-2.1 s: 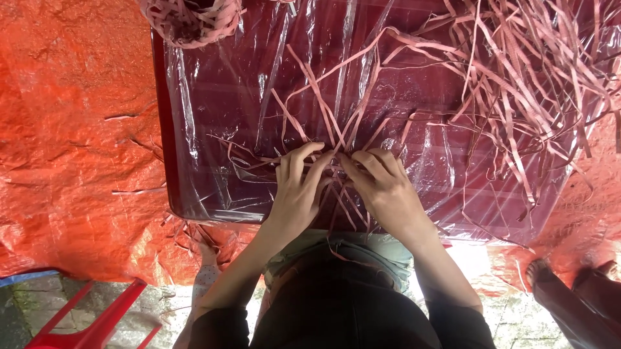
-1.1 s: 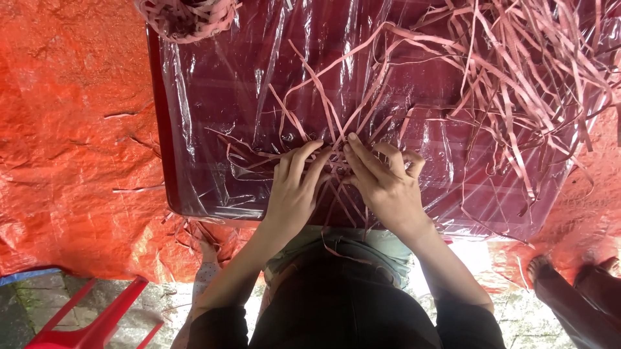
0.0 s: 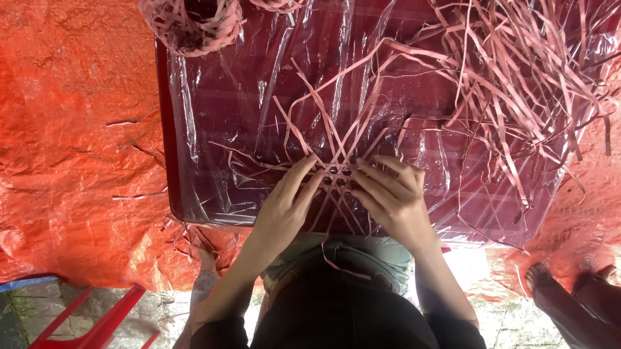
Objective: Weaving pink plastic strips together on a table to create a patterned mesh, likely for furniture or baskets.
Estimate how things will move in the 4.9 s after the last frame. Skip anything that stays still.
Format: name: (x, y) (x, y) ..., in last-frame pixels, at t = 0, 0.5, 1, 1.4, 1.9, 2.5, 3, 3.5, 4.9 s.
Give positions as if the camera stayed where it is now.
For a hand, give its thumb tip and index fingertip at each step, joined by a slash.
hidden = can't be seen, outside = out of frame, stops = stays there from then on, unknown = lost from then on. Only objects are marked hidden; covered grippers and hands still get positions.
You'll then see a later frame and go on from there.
left hand: (317, 190)/(323, 175) (315, 186)/(319, 185) (316, 186)/(321, 184) (313, 189)/(322, 172) (315, 183)/(324, 176) (332, 184)/(329, 162) (324, 180)/(330, 163) (317, 179)/(336, 162) (313, 191)/(322, 168)
right hand: (356, 191)/(356, 174) (359, 190)/(350, 176) (357, 184)/(350, 174) (354, 186)/(350, 173) (355, 184)/(349, 175) (358, 183)/(344, 166) (357, 182)/(344, 171) (358, 184)/(345, 155) (358, 184)/(353, 160)

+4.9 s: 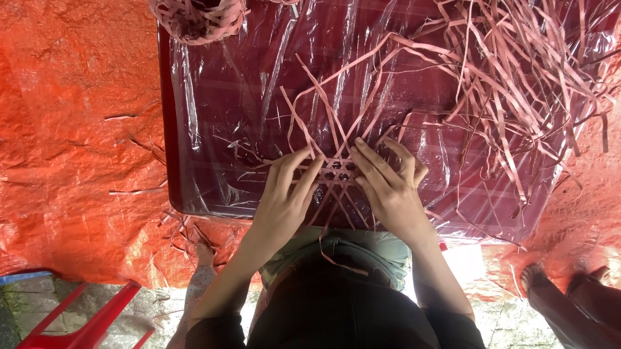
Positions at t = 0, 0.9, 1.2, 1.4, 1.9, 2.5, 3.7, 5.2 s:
pink woven strip mesh: (337, 171) (334, 174) (332, 175) (334, 173) (351, 170) (352, 172) (341, 178) (336, 181)
single pink plastic strip: hidden hidden hidden hidden hidden hidden (603, 150) (360, 154)
left hand: (314, 182)/(324, 158) (308, 166)/(324, 153) (318, 170)/(322, 160) (329, 167)/(318, 131) (334, 172)/(346, 169) (326, 169)/(343, 160) (328, 178)/(338, 167) (332, 184)/(361, 169)
right hand: (359, 176)/(354, 151) (349, 155)/(345, 125) (336, 155)/(330, 129) (339, 157)/(324, 147) (498, 138)/(500, 121) (463, 65)/(474, 68) (589, 166)/(610, 153) (412, 157)/(387, 155)

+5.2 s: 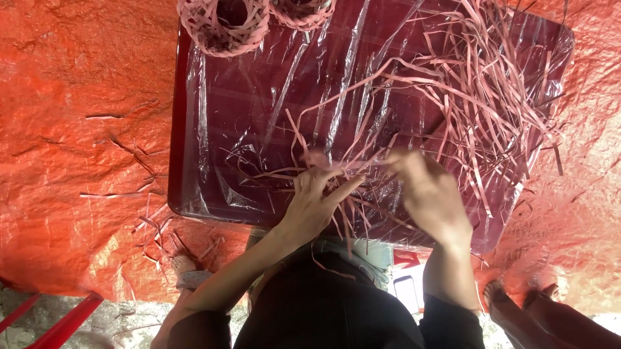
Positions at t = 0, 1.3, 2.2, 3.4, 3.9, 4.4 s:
single pink plastic strip: (364, 164) (340, 159) (339, 166) (341, 167) stops
left hand: (329, 192)/(359, 179) (307, 178)/(305, 144) (304, 165)/(320, 161) (329, 204)/(322, 158) (333, 202)/(319, 166) (334, 203)/(319, 164)
right hand: (408, 169)/(388, 166) (365, 166)/(361, 142) (357, 169)/(355, 166) (363, 171)/(355, 168) (365, 173)/(353, 170) (368, 175)/(360, 166)

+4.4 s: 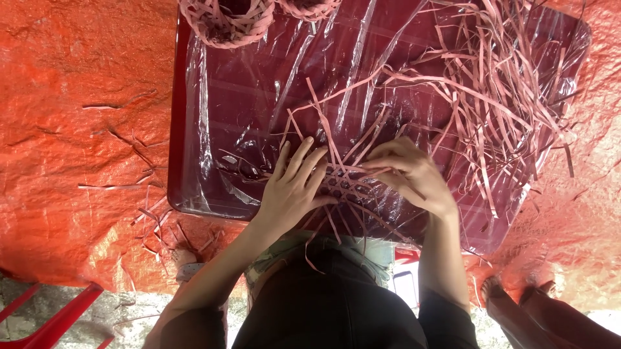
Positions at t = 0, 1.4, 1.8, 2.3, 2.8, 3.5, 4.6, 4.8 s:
left hand: (339, 202)/(325, 162) (307, 180)/(332, 159) (313, 178)/(332, 162) (320, 188)/(332, 150) (299, 170)/(336, 146) (331, 171)/(339, 168) (333, 174)/(345, 167) (337, 169)/(342, 161)
right hand: (375, 174)/(367, 165) (347, 201)/(350, 166) (346, 196)/(350, 165) (344, 197)/(353, 170) (345, 198)/(352, 171) (341, 197)/(348, 170) (350, 173)/(352, 176) (348, 175)/(348, 179)

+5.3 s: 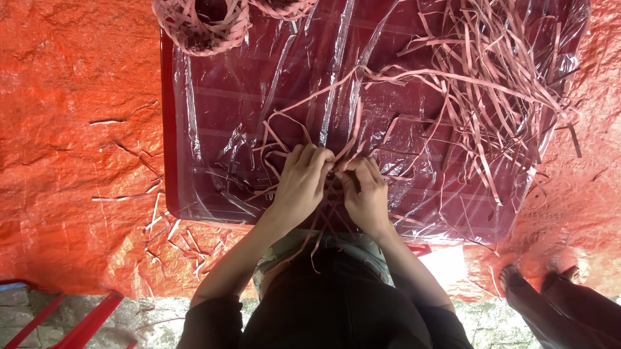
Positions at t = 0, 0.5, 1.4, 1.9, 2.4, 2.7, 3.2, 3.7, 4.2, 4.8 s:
pink woven strip mesh: (333, 187) (329, 187) (330, 177) (330, 172) (331, 171) (333, 171) (334, 179) stops
left hand: (328, 164)/(329, 163) (323, 176)/(334, 163) (326, 180)/(329, 155) (318, 177)/(327, 158) (317, 173)/(325, 161) (317, 172)/(326, 162) (317, 176)/(327, 165) (315, 179)/(324, 169) (311, 184)/(320, 170) (309, 183)/(325, 164)
right hand: (337, 171)/(340, 173) (338, 168)/(341, 162) (342, 179)/(342, 162) (344, 181)/(343, 159) (344, 178)/(342, 159) (345, 179)/(343, 160) (348, 179)/(343, 168) (347, 185)/(342, 170) (344, 193)/(342, 170) (353, 189)/(344, 171)

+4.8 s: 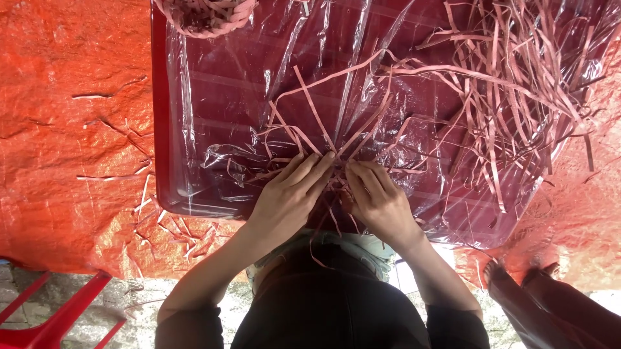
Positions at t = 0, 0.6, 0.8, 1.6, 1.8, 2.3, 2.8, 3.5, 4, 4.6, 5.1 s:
pink woven strip mesh: (337, 177) (339, 175) (340, 178) (343, 195) (352, 174) (344, 170) (343, 165) stops
left hand: (314, 186)/(332, 167) (313, 179)/(340, 157) (316, 182)/(341, 161) (335, 217)/(321, 204) (347, 223)/(331, 188) (334, 226)/(345, 198) (326, 171)/(334, 156) (324, 166)/(330, 155) (322, 163)/(327, 155) (326, 170)/(331, 148) (324, 173)/(331, 159)
right hand: (358, 192)/(350, 173) (356, 188)/(352, 177) (357, 189)/(353, 178) (364, 229)/(379, 212) (389, 197)/(384, 185) (387, 181)/(374, 169) (383, 197)/(387, 179) (349, 184)/(354, 169) (351, 181)/(351, 170) (351, 182)/(364, 154) (351, 183)/(354, 171)

